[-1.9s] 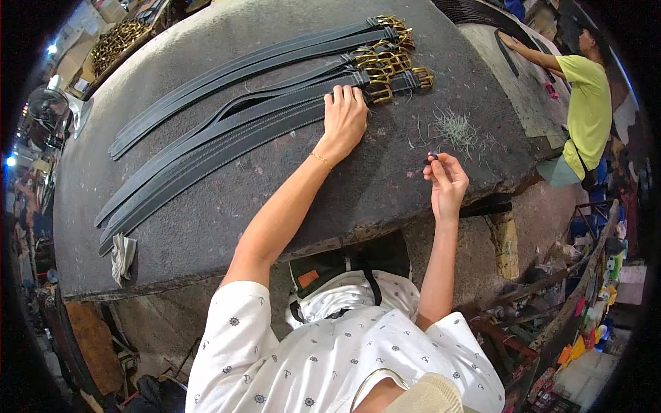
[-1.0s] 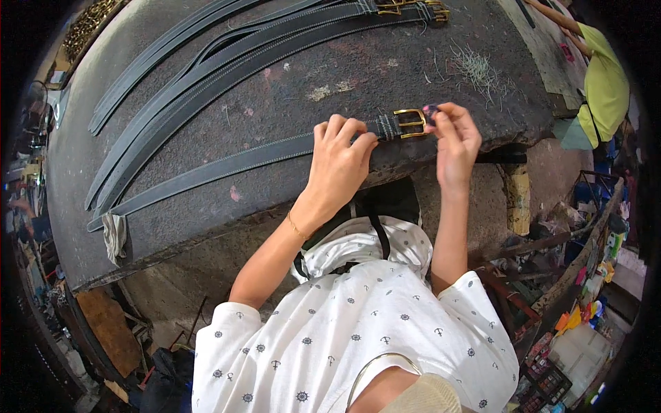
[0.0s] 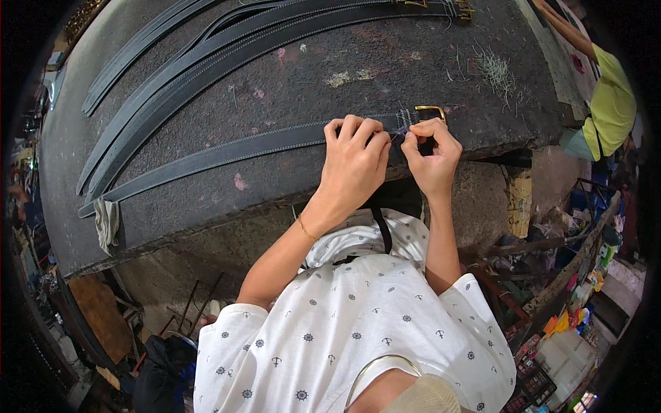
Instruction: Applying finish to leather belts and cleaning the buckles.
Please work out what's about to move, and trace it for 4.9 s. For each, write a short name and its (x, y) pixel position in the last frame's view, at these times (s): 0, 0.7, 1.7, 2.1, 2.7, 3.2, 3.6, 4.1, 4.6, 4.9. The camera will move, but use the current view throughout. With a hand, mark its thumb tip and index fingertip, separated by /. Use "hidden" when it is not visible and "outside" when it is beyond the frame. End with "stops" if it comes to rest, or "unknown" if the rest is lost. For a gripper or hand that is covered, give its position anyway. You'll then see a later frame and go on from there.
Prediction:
dark leather belt with brass buckle: (251, 147) (253, 140) (264, 138) (274, 144) (277, 147) (271, 145) (240, 149) (240, 149) (260, 145) (261, 144)
small purple-tipped hand tool: (411, 131) (426, 126) (463, 130) (423, 109) (421, 116) (421, 113) (511, 144) (500, 150) (420, 131) (422, 132)
left hand: (385, 146)/(385, 140) (382, 138)/(381, 133) (385, 95)/(394, 81) (398, 106)/(397, 104) (403, 108)/(401, 106) (399, 101)/(397, 99) (479, 67)/(472, 60) (432, 57)/(437, 52) (378, 125)/(402, 122) (382, 125)/(405, 123)
right hand: (407, 133)/(414, 130) (413, 128)/(420, 126) (468, 127)/(469, 119) (425, 107)/(427, 105) (425, 115)/(428, 112) (420, 113)/(425, 110) (519, 144)/(521, 144) (507, 154)/(509, 151) (421, 130)/(427, 133) (423, 131)/(430, 134)

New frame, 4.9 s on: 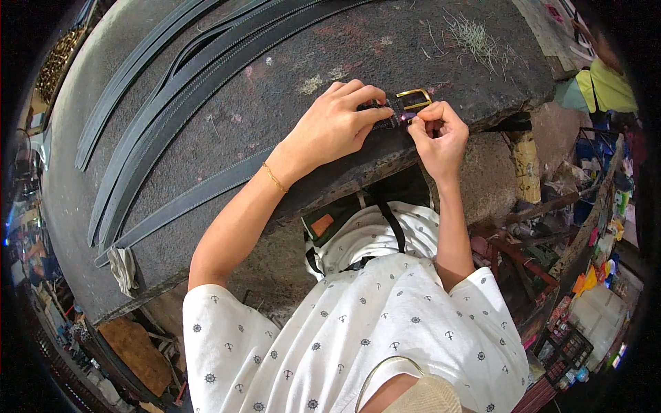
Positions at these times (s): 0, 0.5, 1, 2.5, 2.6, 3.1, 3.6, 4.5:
dark leather belt with brass buckle: (251, 167) (251, 167) (249, 167) (240, 174) (239, 178) (234, 177) stops
small purple-tipped hand tool: (410, 119) (407, 118) (410, 119) (401, 105) (395, 110) (388, 110) (387, 112) (490, 130)
left hand: (367, 122)/(389, 114) (367, 121)/(388, 112) (365, 120)/(385, 105) (362, 119)/(361, 111) (363, 123)/(363, 116) (361, 121)/(364, 113) (363, 123)/(366, 114) (449, 25)/(452, 21)
right hand: (410, 118)/(419, 119) (409, 119)/(416, 119) (407, 115)/(414, 116) (402, 105)/(406, 105) (394, 111)/(400, 108) (385, 113)/(393, 112) (385, 114)/(393, 112) (499, 128)/(498, 125)

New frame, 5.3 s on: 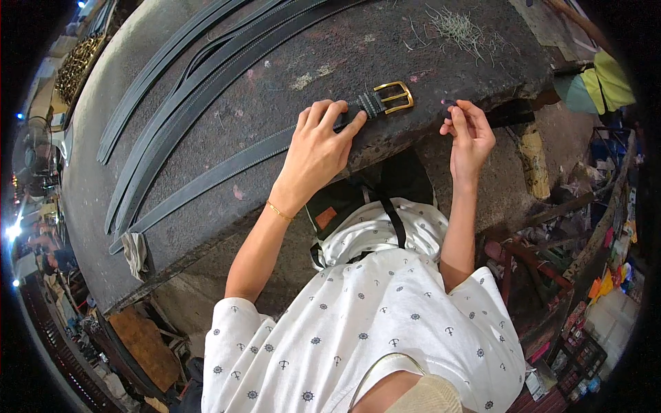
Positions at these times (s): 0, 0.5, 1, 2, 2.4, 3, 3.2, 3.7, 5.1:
dark leather belt with brass buckle: (260, 152) (255, 152) (250, 160) (247, 147) (250, 146) (244, 140) (241, 148) (241, 148) (269, 131)
small purple-tipped hand tool: (451, 107) (456, 111) (463, 107) (368, 86) (367, 91) (377, 78) (427, 81) (472, 109) (381, 106)
left hand: (347, 132)/(364, 115) (352, 124)/(357, 102) (346, 106)/(349, 96) (341, 106)/(341, 101) (341, 105)/(341, 101) (332, 92)/(330, 93) (339, 79)/(338, 80) (430, 8)/(435, 5) (363, 114)/(367, 107)
right hand: (456, 108)/(456, 100) (462, 112)/(461, 103) (472, 107)/(471, 97) (371, 80)/(371, 76) (370, 86)/(371, 82) (384, 75)/(385, 69) (434, 77)/(436, 71) (481, 106)/(481, 101) (384, 102)/(389, 99)

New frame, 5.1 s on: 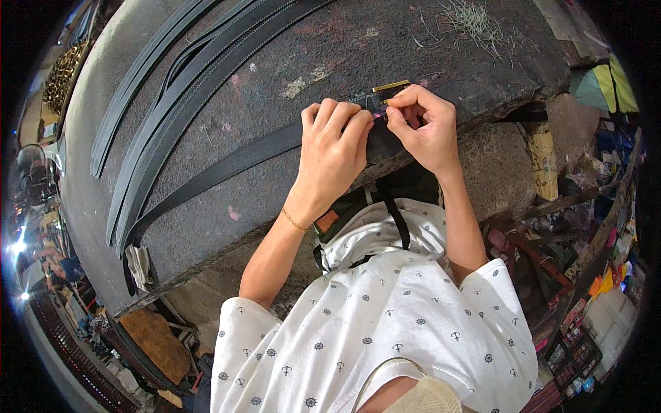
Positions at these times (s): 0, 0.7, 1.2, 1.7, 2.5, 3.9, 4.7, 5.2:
dark leather belt with brass buckle: (258, 151) (260, 150) (260, 150) (238, 162) (228, 167) (236, 164) (240, 161) (242, 161)
small purple-tipped hand tool: (384, 114) (444, 94) (470, 96) (456, 90) (444, 83) (393, 86) (393, 85) (382, 93)
left hand: (364, 124)/(368, 117) (368, 73)/(363, 71) (398, 17)/(395, 7) (357, 122)/(356, 114) (376, 122)/(368, 111) (368, 119)/(365, 109) (365, 115)/(364, 106) (368, 113)/(365, 108)
right hand: (387, 110)/(393, 106) (445, 93)/(447, 90) (477, 94)/(479, 88) (467, 86)/(468, 79) (453, 73)/(451, 67) (398, 75)/(400, 73) (396, 76)/(398, 74) (384, 85)/(386, 85)

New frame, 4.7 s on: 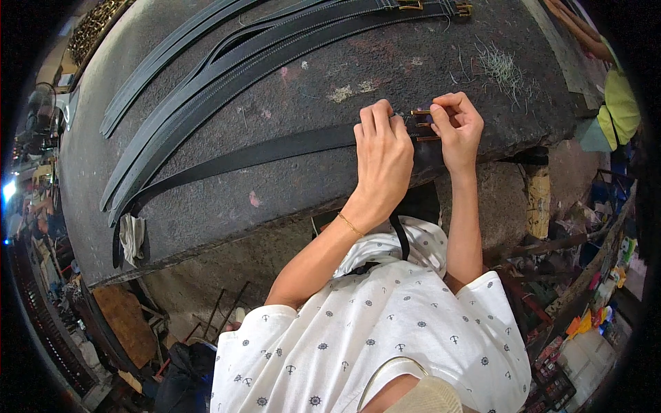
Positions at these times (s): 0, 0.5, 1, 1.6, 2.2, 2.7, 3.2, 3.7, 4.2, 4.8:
dark leather belt with brass buckle: (272, 151) (272, 151) (275, 152) (274, 153) (273, 150) (281, 149) (259, 152) (257, 150) (252, 141) (256, 138)
small purple-tipped hand tool: (427, 112) (416, 117) (416, 122) (405, 134) (423, 121) (505, 138) (491, 140) (505, 154) (505, 158) (452, 71)
left hand: (398, 133)/(398, 125) (400, 132)/(399, 127) (393, 156)/(393, 150) (389, 163)/(387, 157) (385, 143)/(382, 141) (482, 50)/(490, 36) (382, 110)/(383, 95) (371, 111)/(372, 104) (374, 100)/(380, 90) (379, 111)/(386, 100)
right hand: (431, 104)/(433, 103) (419, 110)/(421, 111) (419, 115)/(421, 116) (407, 132)/(410, 128) (424, 121)/(427, 118) (510, 140)/(511, 131) (496, 142)/(497, 138) (504, 151)/(508, 151) (502, 152)/(507, 152) (458, 77)/(459, 71)

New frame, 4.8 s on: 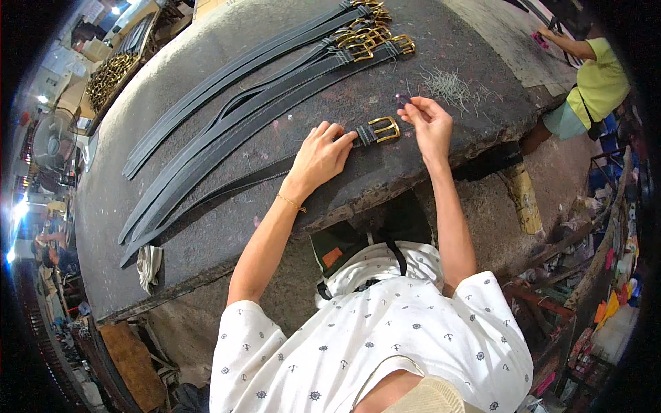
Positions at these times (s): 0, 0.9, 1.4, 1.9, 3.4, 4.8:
dark leather belt with brass buckle: (258, 176) (288, 132) (253, 80) (274, 72) (243, 80) (243, 80)
small purple-tipped hand tool: (403, 100) (478, 26) outside outside (377, 5) (398, 91)
dark leather belt with brass buckle: (236, 99) (236, 99) (236, 99) (236, 99) (236, 99) (202, 139)
left hand: (350, 144)/(354, 135) (150, 216)/(146, 204) (137, 154)/(136, 142) (147, 165)/(148, 150) (356, 42)/(356, 40) (278, 89)/(262, 83)
right hand: (408, 103)/(409, 98) (476, 27)/(481, 24) outside outside (378, 5)/(381, 3) (402, 85)/(398, 83)

